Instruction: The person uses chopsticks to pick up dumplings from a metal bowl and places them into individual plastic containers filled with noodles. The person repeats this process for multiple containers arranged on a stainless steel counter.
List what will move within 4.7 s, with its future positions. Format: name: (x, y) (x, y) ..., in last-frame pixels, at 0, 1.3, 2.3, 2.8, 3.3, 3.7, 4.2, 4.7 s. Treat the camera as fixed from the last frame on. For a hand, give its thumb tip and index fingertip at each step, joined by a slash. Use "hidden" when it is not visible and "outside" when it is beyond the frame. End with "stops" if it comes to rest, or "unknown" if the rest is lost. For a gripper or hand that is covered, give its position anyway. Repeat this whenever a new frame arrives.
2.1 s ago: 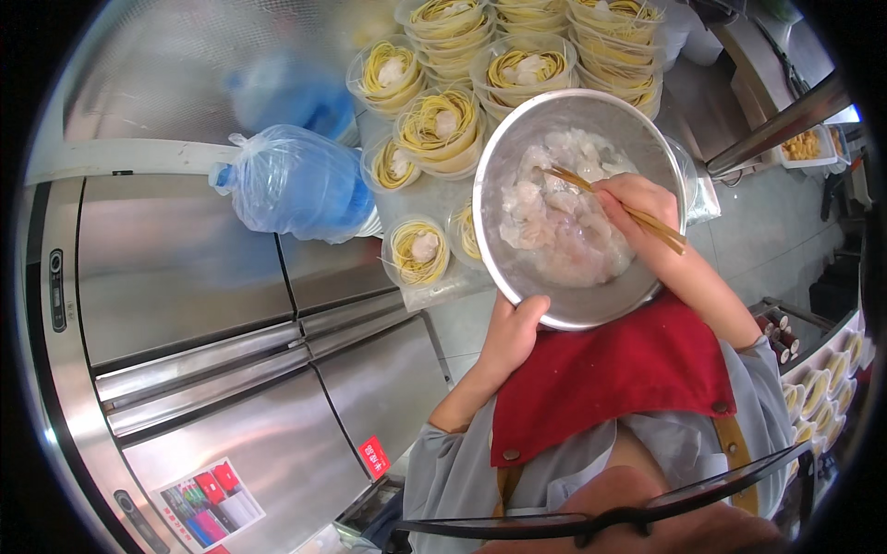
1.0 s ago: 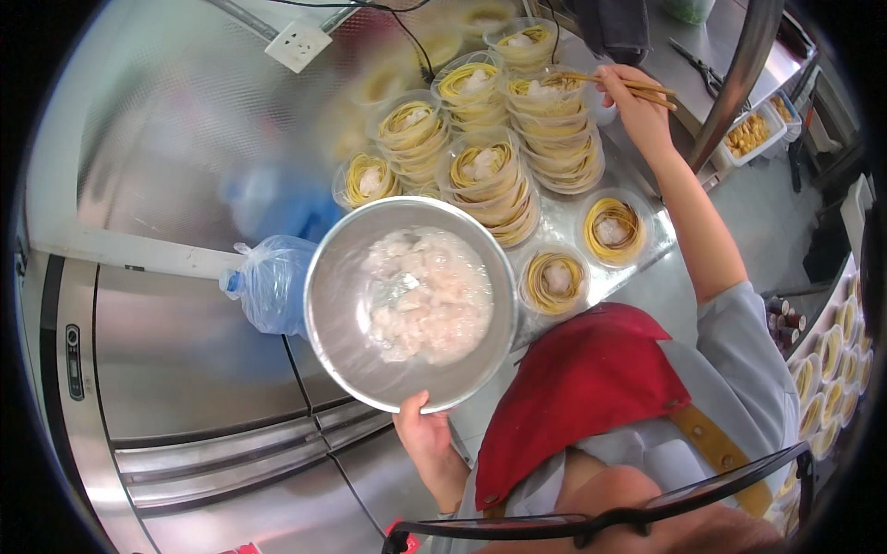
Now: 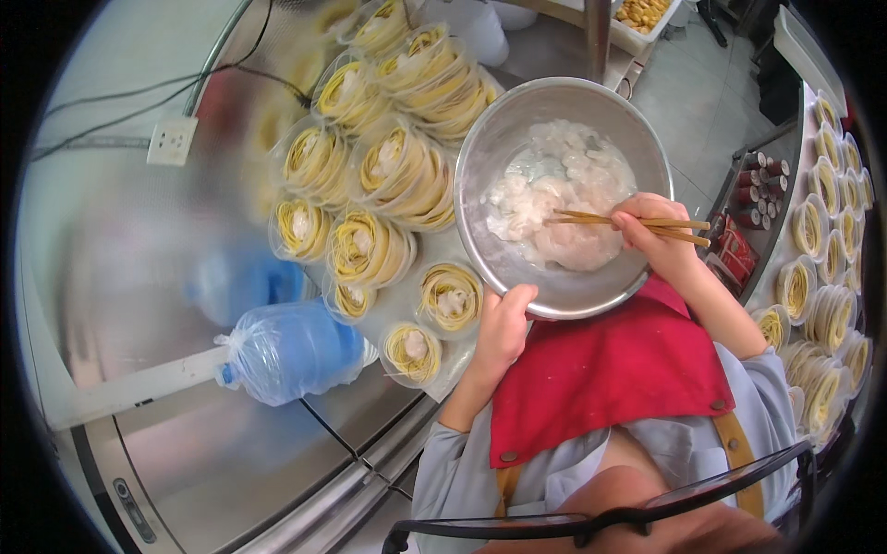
metal bowl: (563, 198) (804, 142) (827, 128) (834, 176) (834, 189) (840, 186) (839, 169) (840, 173)
wooden chopsticks: (631, 224) (821, 167) (813, 260) (845, 186) (843, 226) (840, 208) (837, 189) (845, 201)
pale dumpling piece: hidden (798, 107) (815, 222) hidden hidden hidden hidden hidden
left hand: (530, 287)/(534, 268) (776, 120)/(772, 117) (806, 86)/(806, 93) (818, 125)/(815, 133) (819, 135)/(817, 143) (825, 131)/(826, 143) (822, 116)/(825, 130) (824, 122)/(825, 136)
right hand: (616, 218)/(617, 222) (835, 183)/(826, 173) (820, 272)/(814, 265) (842, 175)/(846, 180) (849, 230)/(843, 228) (845, 222)/(840, 213) (842, 191)/(837, 190) (850, 217)/(846, 208)

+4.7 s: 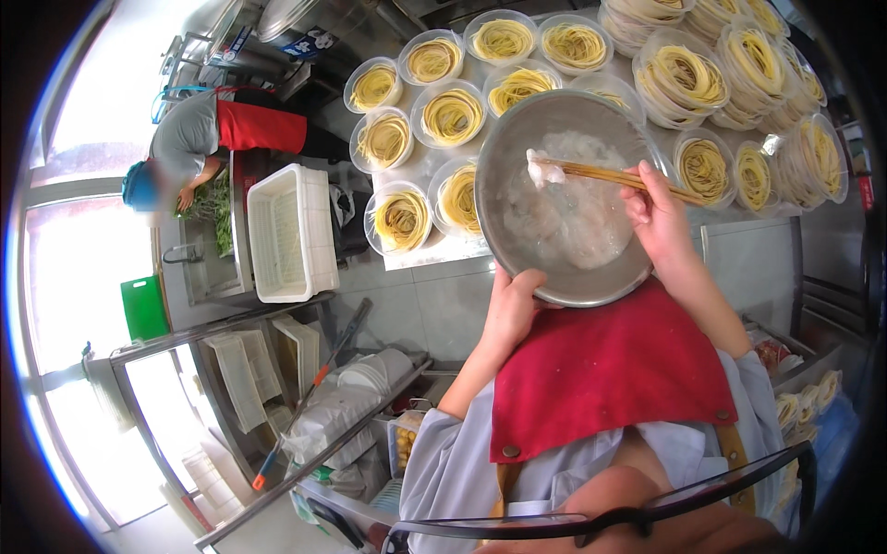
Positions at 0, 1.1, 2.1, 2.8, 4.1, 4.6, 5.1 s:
metal bowl: (572, 198) (545, 206) (579, 214) (580, 212) (479, 248) (535, 228) (547, 227)
wooden chopsticks: (619, 177) (641, 246) (620, 243) (595, 235) (641, 181) (564, 215) (602, 223)
left hand: (540, 275)/(531, 245) (521, 286)/(516, 270) (548, 296)/(530, 261) (550, 289)/(536, 260) (471, 325)/(465, 309) (512, 310)/(504, 291) (524, 309)/(515, 285)
right hand: (648, 165)/(629, 172) (631, 246)/(627, 241) (616, 240)/(608, 239) (612, 208)/(600, 224) (645, 170)/(632, 172) (547, 216)/(544, 208) (586, 216)/(585, 215)

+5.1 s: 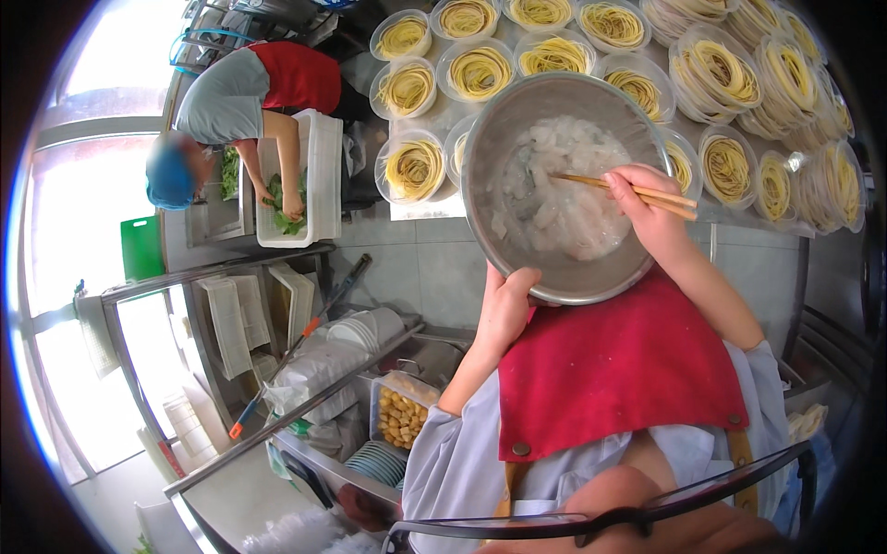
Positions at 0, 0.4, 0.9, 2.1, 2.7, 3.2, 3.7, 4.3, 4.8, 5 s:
metal bowl: (567, 188) (570, 188) (574, 191) (507, 199) (508, 189) (523, 185) (446, 220) (503, 188) (532, 181) (541, 178)
wooden chopsticks: (625, 191) (615, 156) (598, 156) (600, 217) (565, 218) (559, 151) (640, 147) (601, 191) (619, 199) (601, 174)
pale dumpling piece: hidden (541, 163) (512, 158) (660, 174) stops
pale dumpling piece: hidden hidden hidden hidden hidden (461, 161) (558, 151) hidden hidden hidden
left hand: (533, 269)/(526, 244) (537, 268)/(529, 246) (540, 275)/(530, 246) (483, 282)/(481, 265) (475, 270)/(471, 246) (488, 268)/(485, 246) (444, 295)/(440, 277) (488, 272)/(483, 253) (507, 263)/(503, 241) (508, 258)/(503, 237)
right hand: (610, 180)/(608, 180) (646, 143)/(626, 151) (605, 140)/(590, 145) (583, 221)/(584, 216) (552, 211)/(555, 202) (584, 131)/(568, 143) (663, 132)/(645, 140) (585, 193)/(584, 187) (600, 195)/(601, 190) (591, 168)/(588, 167)

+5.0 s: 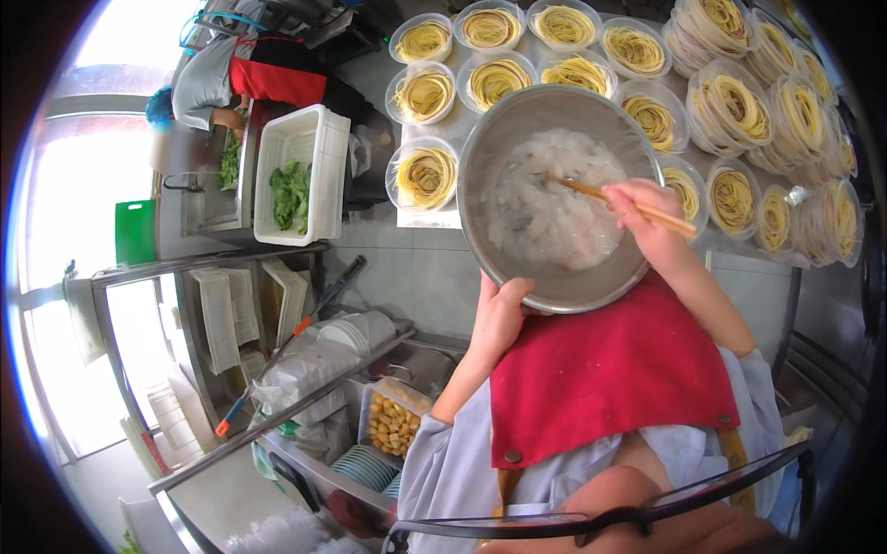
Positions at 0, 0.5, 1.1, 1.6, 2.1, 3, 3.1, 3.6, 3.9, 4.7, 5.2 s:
wooden chopsticks: (622, 202) (640, 182) (644, 202) (633, 194) (622, 172) (697, 135) (706, 159) (670, 226) (633, 208) (635, 189) (638, 205)
pale dumpling piece: hidden hidden hidden hidden (550, 122) (638, 86) (660, 119) stops
right hand: (614, 196)/(610, 194) (636, 176)/(629, 171) (628, 189)/(629, 180) (627, 185)/(628, 176) (619, 164)/(615, 155) (717, 132)/(701, 128) (715, 149)/(702, 147) (660, 220)/(655, 217) (625, 204)/(622, 206) (637, 175)/(626, 180) (625, 193)/(625, 200)

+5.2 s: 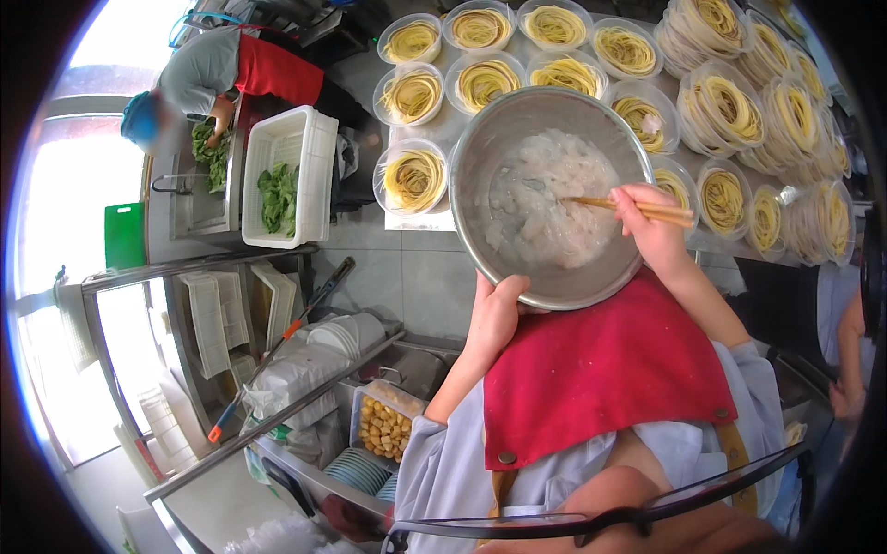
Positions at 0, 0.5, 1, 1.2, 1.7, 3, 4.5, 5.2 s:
metal bowl: (552, 198) (546, 190) (541, 174) (538, 169) (543, 167) (505, 218) (546, 215) (547, 208)
wooden chopsticks: (628, 208) (635, 206) (624, 155) (648, 164) (603, 156) (641, 188) (592, 203) (583, 189)
pale dumpling piece: hidden hidden hidden hidden (531, 180) (567, 89) stops
pale dumpling piece: hidden hidden hidden hidden hidden hidden (495, 190) (492, 166)
left hand: (521, 276)/(516, 253) (517, 268)/(511, 246) (510, 249)/(505, 231) (509, 244)/(502, 225) (511, 242)/(504, 222) (488, 300)/(487, 283) (517, 296)/(516, 272) (518, 293)/(508, 266)
right hand: (615, 196)/(615, 202) (623, 191)/(620, 195) (647, 135)/(630, 148) (645, 145)/(634, 154) (620, 134)/(609, 149) (624, 184)/(620, 188) (575, 192)/(573, 192) (573, 175)/(568, 179)

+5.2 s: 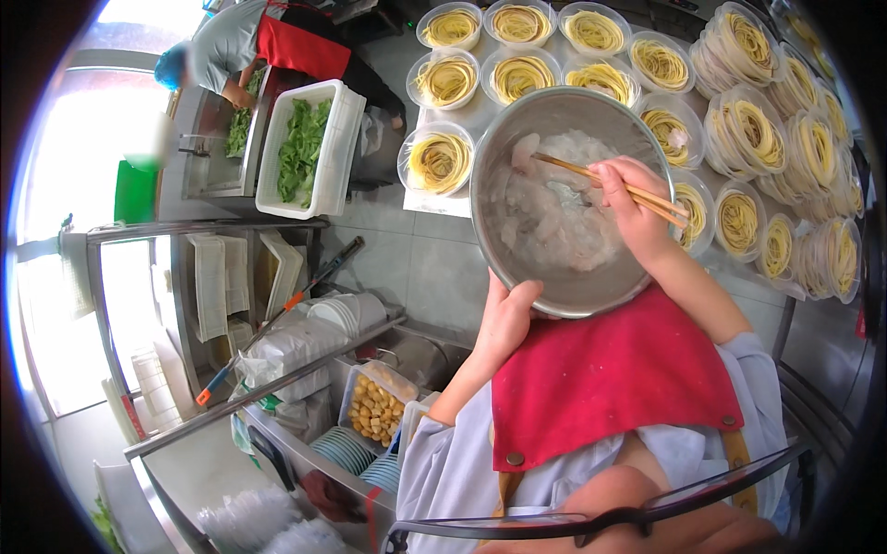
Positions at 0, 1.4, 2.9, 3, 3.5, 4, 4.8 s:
metal bowl: (572, 202) (541, 216) (560, 205) (565, 202) (554, 198) (521, 197) (494, 197)
wooden chopsticks: (611, 186) (693, 159) (599, 187) (594, 182) (578, 186) (556, 175) (565, 215)
pale dumpling piece: (525, 152) (672, 135) stops
pale dumpling piece: hidden hidden (507, 191) (506, 181) (492, 166) (465, 177) (531, 65)
left hand: (535, 281)/(527, 254) (516, 298)/(514, 276) (524, 283)/(511, 251) (526, 281)/(511, 245) (514, 273)/(502, 241) (482, 265)/(483, 247) (474, 271)/(478, 255)
right hand: (604, 171)/(598, 174) (686, 155)/(688, 150) (611, 168)/(597, 179) (612, 166)/(595, 176) (579, 171)/(570, 173) (580, 154)/(563, 166) (546, 218)/(549, 217)

